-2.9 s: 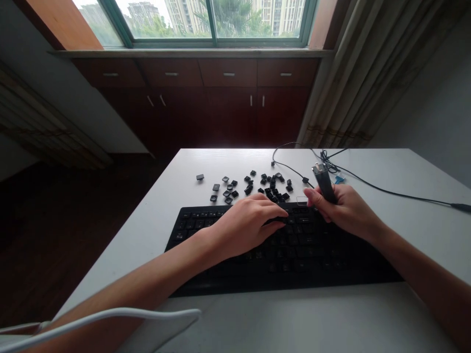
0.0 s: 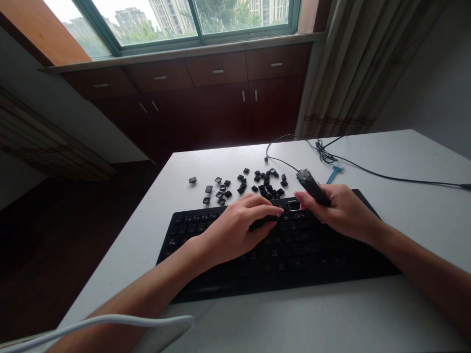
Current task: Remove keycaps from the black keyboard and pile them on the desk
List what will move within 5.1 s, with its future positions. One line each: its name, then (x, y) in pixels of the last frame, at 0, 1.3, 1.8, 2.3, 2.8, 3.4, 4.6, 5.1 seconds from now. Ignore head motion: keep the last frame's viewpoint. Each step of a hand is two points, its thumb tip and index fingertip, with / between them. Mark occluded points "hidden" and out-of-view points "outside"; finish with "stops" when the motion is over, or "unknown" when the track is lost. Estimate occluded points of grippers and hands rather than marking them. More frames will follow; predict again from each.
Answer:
dark keycap puller with metal ends: (313, 188) (315, 185) (314, 186) (313, 187) (310, 186) (342, 172) (296, 184) (296, 189)
left hand: (273, 223)/(287, 215) (276, 226)/(287, 220) (273, 226)/(285, 223) (272, 223)/(286, 220) (272, 221)/(286, 220) (272, 224)/(285, 222) (277, 222)/(281, 211) (278, 225)/(271, 207)
right hand: (296, 201)/(304, 211) (296, 200)/(307, 213) (297, 200)/(305, 211) (296, 201)/(310, 213) (297, 201)/(306, 211) (327, 163)/(325, 202) (293, 147)/(297, 165) (289, 169)/(292, 184)

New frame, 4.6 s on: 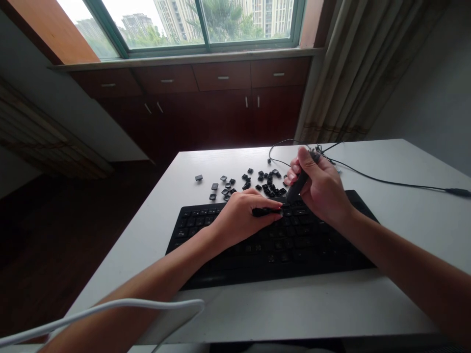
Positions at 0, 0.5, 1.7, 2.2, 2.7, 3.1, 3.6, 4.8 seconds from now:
dark keycap puller with metal ends: (300, 179) (301, 183) (289, 191) (312, 178) (310, 180) (304, 178) hidden (304, 221)
left hand: (281, 217)/(284, 206) (281, 220)/(275, 203) (276, 221)/(272, 211) (276, 221)/(278, 211) (280, 216)/(281, 210) (215, 157)/(219, 159) (240, 185)/(244, 181) (258, 214)/(270, 205)
right hand: (299, 145)/(301, 163) (295, 164)/(297, 179) (276, 179)/(281, 198) (305, 157)/(317, 183) (302, 173)/(303, 169) (291, 188)/(286, 176) unknown

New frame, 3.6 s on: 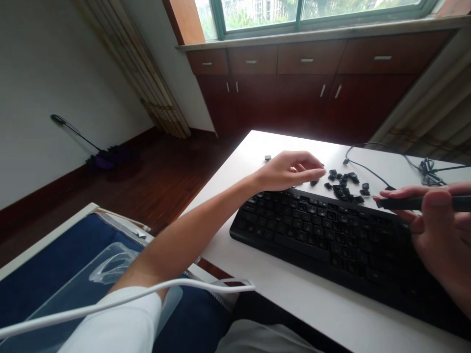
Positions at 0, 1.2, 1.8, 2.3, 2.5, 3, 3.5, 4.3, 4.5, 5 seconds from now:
dark keycap puller with metal ends: hidden (408, 241) outside (450, 209) (432, 198) (397, 194) (409, 202) (404, 194) (397, 194) (367, 195)
left hand: (327, 175)/(326, 172) (333, 210)/(352, 206) (339, 213)/(352, 207) (345, 224)/(351, 221) (344, 223)/(350, 221) (344, 223)/(351, 222) (344, 223)/(351, 221) stops

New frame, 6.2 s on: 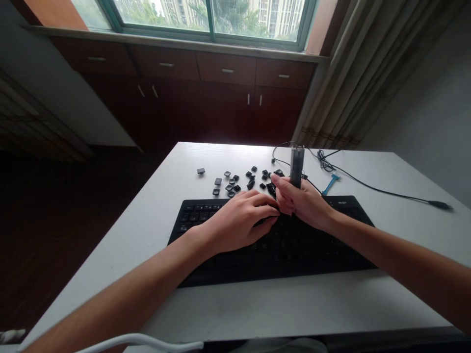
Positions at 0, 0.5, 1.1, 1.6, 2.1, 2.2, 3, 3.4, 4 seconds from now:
dark keycap puller with metal ends: (296, 173) (313, 168) (313, 164) (307, 174) (309, 172) (303, 171) (303, 172) (306, 168) (358, 173)
left hand: (276, 220)/(281, 218) (276, 220)/(280, 218) (276, 220)/(281, 218) (275, 221)/(282, 218) (280, 229)/(272, 230) (281, 231)/(270, 232) (284, 238)/(272, 237) (281, 232)/(273, 232) (287, 220)/(292, 215)
right hand: (272, 175)/(288, 201) (296, 160)/(305, 182) (287, 162)/(307, 185) (280, 169)/(297, 199) (282, 171)/(305, 194) (277, 173)/(302, 194) (278, 174)/(299, 193) (282, 169)/(303, 188) (321, 169)/(342, 195)

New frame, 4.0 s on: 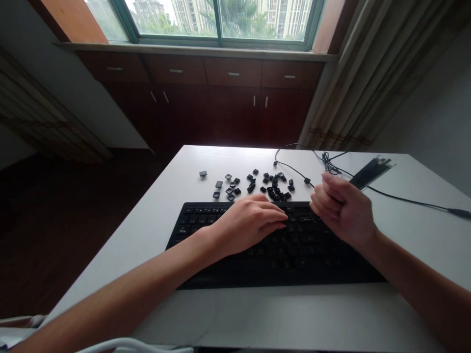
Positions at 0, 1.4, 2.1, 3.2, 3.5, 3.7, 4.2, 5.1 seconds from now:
dark keycap puller with metal ends: (361, 179) (401, 163) (323, 186) (294, 251) (293, 257) (293, 256) (311, 198) (307, 209)
small black keycap: hidden (309, 180) (310, 192) stops
small black keycap: hidden hidden hidden (268, 222) (267, 225) (266, 223) (247, 194) hidden
left hand: (286, 226)/(291, 221) (309, 193)/(308, 192) (236, 193)/(241, 193) (271, 235)/(274, 218) (273, 241)/(269, 221) (269, 236)/(266, 216) (251, 206)/(251, 190) (293, 270)/(291, 259)
right hand: (321, 174)/(343, 202) (359, 154)/(376, 182) (321, 189)/(306, 178) (287, 226)/(278, 218) (284, 230)/(275, 223) (284, 227)/(275, 217) (300, 199)/(302, 200) (295, 204)/(297, 206)

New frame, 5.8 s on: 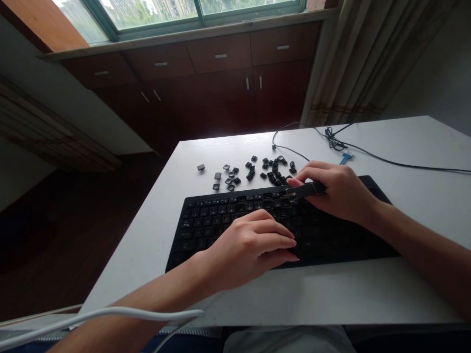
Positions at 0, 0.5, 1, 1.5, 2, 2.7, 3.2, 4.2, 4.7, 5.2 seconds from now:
dark keycap puller with metal ends: (308, 190) (309, 189) (332, 156) (329, 161) (324, 165) (238, 157) (214, 168) (318, 250) (307, 280) (306, 276)
small black keycap: hidden hidden hidden hidden (205, 169) (169, 137) (150, 125) hidden hidden hidden
left hand: (298, 259)/(299, 250) (294, 263)/(299, 247) (283, 259)/(287, 255) (279, 257)/(279, 255) (210, 172)/(210, 166) (165, 137)/(165, 132) (150, 131)/(142, 125) (269, 233)/(272, 235) (271, 236)/(271, 238) (272, 234)/(274, 234)
right hand: (295, 186)/(299, 189) (295, 185)/(300, 189) (315, 162)/(316, 165) (312, 166)/(313, 167) (308, 171)/(309, 170) (228, 166)/(245, 172) (211, 179)/(228, 175) (306, 246)/(299, 238) (293, 256)/(277, 247) (292, 256)/(280, 241)

